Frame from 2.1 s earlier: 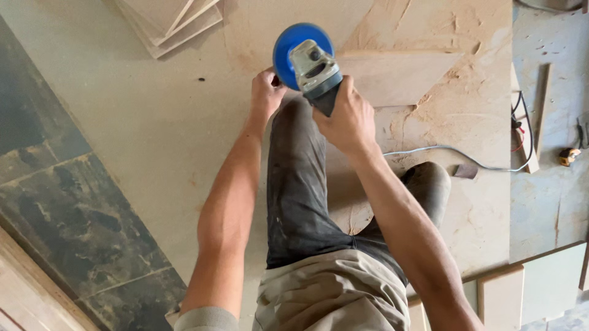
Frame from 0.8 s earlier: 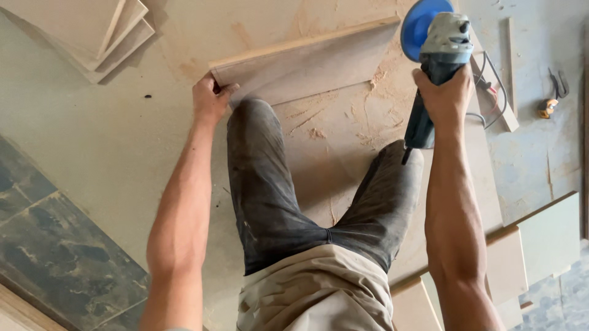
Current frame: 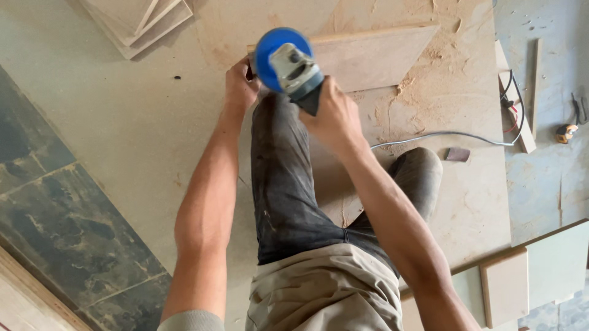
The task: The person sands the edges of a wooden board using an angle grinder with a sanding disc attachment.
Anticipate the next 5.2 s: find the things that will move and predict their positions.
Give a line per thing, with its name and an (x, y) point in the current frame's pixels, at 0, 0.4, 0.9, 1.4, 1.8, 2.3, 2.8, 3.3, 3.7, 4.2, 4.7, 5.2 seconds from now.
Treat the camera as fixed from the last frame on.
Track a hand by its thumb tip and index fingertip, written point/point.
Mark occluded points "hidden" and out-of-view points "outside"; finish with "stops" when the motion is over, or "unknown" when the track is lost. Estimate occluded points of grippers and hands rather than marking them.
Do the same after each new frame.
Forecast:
angle grinder with blue sanding disc: (302, 81) (387, 73) (328, 83) (323, 85) (343, 88) (363, 88) (365, 92) (408, 104) (396, 116) (357, 81) (292, 73) (302, 70)
wooden board: (348, 61) (333, 63) (348, 57) (344, 59) (357, 56) (317, 63) (321, 66) (336, 65) (335, 61) (309, 63) (345, 56) (347, 55)
left hand: (260, 76)/(260, 62) (270, 73)/(262, 57) (270, 73)/(260, 59) (270, 73)/(262, 57) (273, 64)/(260, 54) (250, 51)/(259, 58) (261, 57)/(256, 72) (267, 69)/(261, 57) (266, 69)/(260, 57) (270, 75)/(262, 62) stops
right hand: (305, 112)/(327, 87) (368, 97)/(395, 79) (321, 107)/(346, 90) (316, 106)/(340, 90) (331, 107)/(355, 92) (346, 104)/(371, 89) (349, 107)/(373, 92) (393, 115)/(399, 108) (385, 126)/(387, 119) (338, 100)/(361, 81) (292, 98)/(314, 74) (301, 98)/(323, 78)

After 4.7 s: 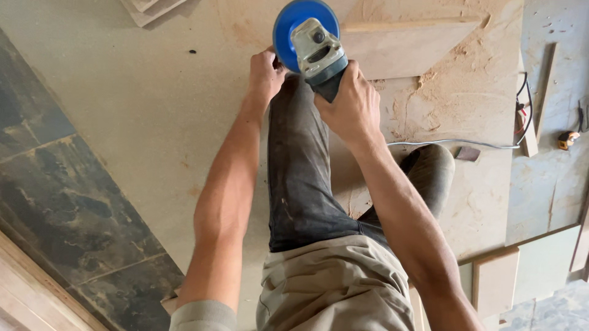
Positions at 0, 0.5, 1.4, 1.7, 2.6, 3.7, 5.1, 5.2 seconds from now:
angle grinder with blue sanding disc: (324, 68) (334, 65) (389, 68) (320, 70) (478, 87) (485, 78) (394, 89) (412, 86)
wooden board: (373, 52) (374, 51) (335, 51) (369, 46) (369, 54) (377, 63) (412, 54) (360, 62)
left hand: (288, 62)/(283, 55) (290, 65)/(281, 53) (290, 62)/(281, 47) (280, 65)/(276, 57) (291, 68)/(281, 42) (308, 65)/(307, 43) stops
right hand: (320, 95)/(347, 72) (328, 96)/(354, 76) (371, 88)/(403, 65) (324, 99)/(346, 75) (448, 100)/(477, 85) (457, 96)/(485, 91) (390, 113)/(417, 97) (403, 109)/(432, 93)

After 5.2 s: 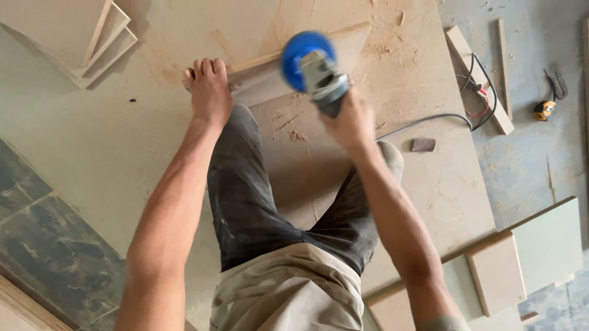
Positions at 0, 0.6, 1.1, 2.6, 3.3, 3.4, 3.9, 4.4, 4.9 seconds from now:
angle grinder with blue sanding disc: (328, 86) (390, 72) (259, 88) (366, 55) (238, 89) (254, 84) (429, 46) (367, 59) (235, 85)
wooden board: (280, 74) (288, 67) (297, 58) (287, 66) (299, 63) (301, 61) (287, 68) (285, 68) (300, 62)
left hand: (233, 85)/(221, 68) (217, 86)/(206, 75) (224, 85)/(218, 76) (227, 86)/(215, 80) (224, 92)/(223, 80) (226, 91)/(222, 81) (220, 95)/(213, 86) (226, 92)/(215, 84) (224, 97)/(221, 89)
right hand: (324, 109)/(349, 89) (370, 91)/(395, 78) (261, 112)/(280, 89) (351, 83)/(372, 52) (245, 114)/(263, 90) (258, 111)/(280, 87) (408, 72)/(430, 53) (351, 86)/(370, 64) (243, 114)/(260, 84)

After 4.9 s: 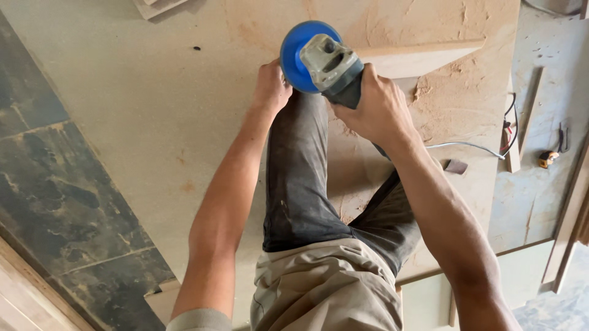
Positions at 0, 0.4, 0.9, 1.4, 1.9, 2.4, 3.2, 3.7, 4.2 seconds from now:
angle grinder with blue sanding disc: (338, 74) (386, 72) (550, 87) (402, 72) (350, 79) (564, 85) (392, 64) (343, 71) (523, 76)
wooden board: (387, 63) (321, 70) (373, 70) (330, 72) (389, 66) (380, 73) (323, 73) (392, 61) (369, 71)
left hand: (290, 73)/(291, 65) (298, 72)/(291, 64) (294, 79)/(287, 72) (302, 75)/(296, 66) (296, 78)/(293, 71) (300, 81)/(293, 73) (300, 73)/(293, 65) (292, 74)/(296, 65) (297, 80)/(291, 74)
right hand: (336, 106)/(364, 80) (378, 105)/(404, 77) (523, 106)/(543, 99) (393, 109)/(419, 78) (353, 110)/(375, 83) (539, 111)/(559, 101) (379, 98)/(399, 74) (342, 104)/(368, 74) (503, 101)/(533, 89)

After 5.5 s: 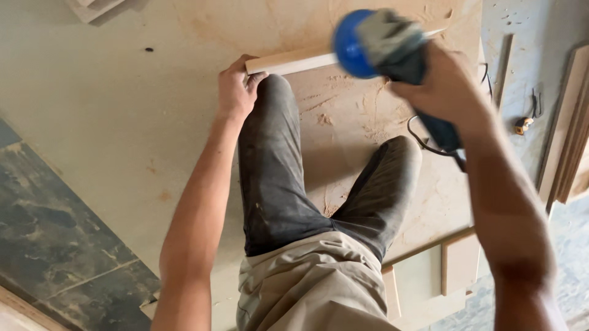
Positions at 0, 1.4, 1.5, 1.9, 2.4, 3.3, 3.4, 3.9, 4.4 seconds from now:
angle grinder with blue sanding disc: (399, 53) (300, 41) (282, 40) (311, 36) (474, 29) (296, 37) (290, 38) (374, 30) (284, 39)
wooden board: (327, 58) (340, 31) (340, 31) (345, 27) (326, 35) (345, 26) (342, 24) (323, 33) (339, 23)
left hand: (267, 69)/(261, 62) (259, 57)/(244, 43) (259, 58)/(248, 49) (256, 55)/(245, 49) (251, 57)/(243, 47) (260, 51)/(249, 44) (260, 50)/(250, 38) stops
right hand: (394, 88)/(410, 51) (293, 70)/(323, 47) (280, 72)/(308, 49) (305, 66)/(333, 45) (447, 46)/(475, 36) (294, 65)/(319, 38) (291, 67)/(314, 34) (355, 52)/(385, 29) (286, 67)/(305, 29)

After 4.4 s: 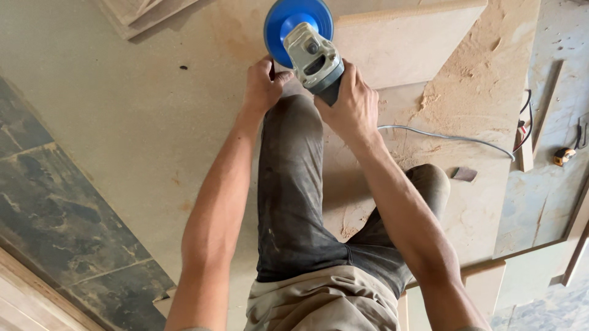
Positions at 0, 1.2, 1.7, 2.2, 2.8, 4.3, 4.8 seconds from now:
angle grinder with blue sanding disc: (319, 70) (316, 74) (471, 71) (380, 68) (530, 60) (356, 85) (363, 85)
wooden board: (375, 50) (369, 50) (360, 53) (328, 60) (353, 46) (386, 49) (380, 51)
left hand: (288, 73)/(285, 62) (285, 72)/(281, 59) (280, 70)/(273, 56) (278, 69)/(270, 59) (274, 69)/(267, 59) (293, 74)/(286, 67) (289, 76)/(283, 67)
right hand: (319, 96)/(342, 61) (319, 97)/(343, 63) (440, 83)/(487, 64) (371, 90)/(405, 66) (500, 65)/(543, 52) (349, 106)/(378, 86) (353, 110)/(385, 86)

